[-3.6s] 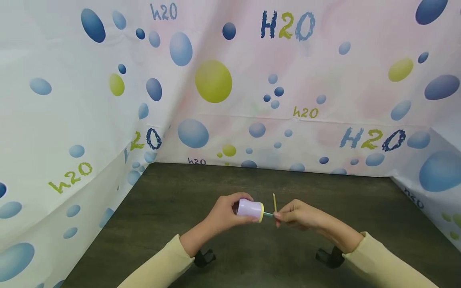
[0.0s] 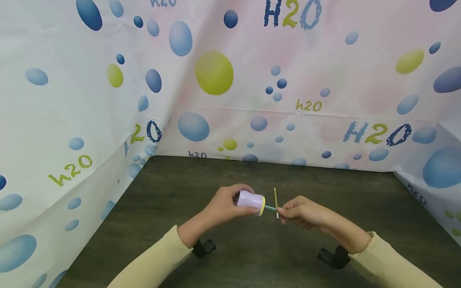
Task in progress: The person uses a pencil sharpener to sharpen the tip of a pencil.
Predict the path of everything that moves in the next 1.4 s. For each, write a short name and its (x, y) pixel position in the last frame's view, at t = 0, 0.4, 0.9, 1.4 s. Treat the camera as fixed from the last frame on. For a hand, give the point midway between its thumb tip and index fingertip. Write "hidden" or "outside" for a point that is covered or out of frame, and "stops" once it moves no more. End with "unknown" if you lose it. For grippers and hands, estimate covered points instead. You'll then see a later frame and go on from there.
purple pencil sharpener with yellow lid: (251, 202) (246, 193) (251, 201) (249, 195)
teal pencil: (279, 210) (275, 194) (279, 210) (277, 199)
left hand: (255, 202) (252, 194) (254, 200) (253, 192)
right hand: (278, 217) (277, 196) (276, 215) (279, 198)

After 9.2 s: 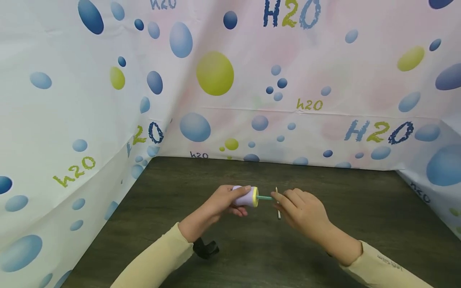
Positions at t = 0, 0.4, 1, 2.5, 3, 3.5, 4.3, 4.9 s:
purple pencil sharpener with yellow lid: (245, 196) (251, 205) (249, 197) (252, 199) (250, 197) (245, 193) (251, 200) (249, 202)
teal pencil: (273, 198) (278, 213) (278, 199) (279, 206) (277, 201) (274, 196) (278, 210) (276, 211)
left hand: (251, 195) (255, 205) (254, 196) (256, 199) (256, 199) (251, 192) (256, 203) (253, 205)
right hand: (273, 200) (271, 218) (276, 197) (273, 209) unknown

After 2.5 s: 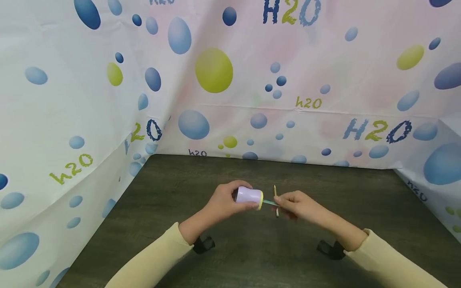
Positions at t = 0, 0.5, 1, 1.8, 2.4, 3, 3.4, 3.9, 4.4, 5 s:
purple pencil sharpener with yellow lid: (250, 198) (249, 195) (243, 191) (249, 199) (247, 200) (234, 187) (231, 185) (221, 184) (217, 188) (218, 192)
teal pencil: (277, 205) (275, 200) (273, 194) (277, 208) (274, 209) (282, 205) (286, 203) (290, 202) (296, 201) (295, 200)
left hand: (254, 197) (254, 198) (250, 191) (254, 201) (251, 203) (238, 188) (235, 186) (225, 185) (221, 187) (222, 191)

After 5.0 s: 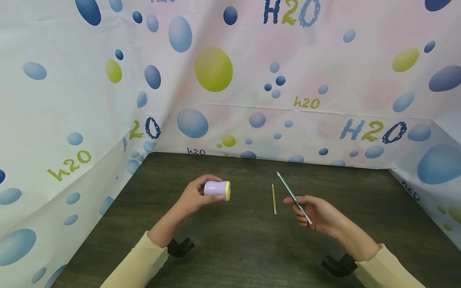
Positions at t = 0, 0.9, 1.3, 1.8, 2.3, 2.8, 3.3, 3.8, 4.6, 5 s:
teal pencil: (294, 198) (279, 197) (270, 196) (265, 193) (258, 191) (253, 192) stops
right hand: (291, 201) (273, 202) (267, 202) (262, 198) (256, 197) (252, 199) (251, 198) (250, 198) (251, 198) (251, 207)

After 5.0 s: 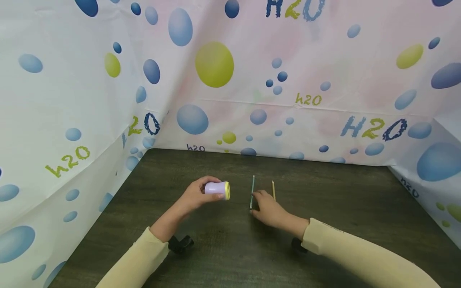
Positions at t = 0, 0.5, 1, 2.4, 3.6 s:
purple pencil sharpener with yellow lid: (218, 190) (218, 187) (220, 176) (225, 165) (224, 173)
left hand: (221, 190) (220, 187) (221, 175) (226, 164) (223, 170)
right hand: (251, 204) (247, 216) (248, 217) unknown

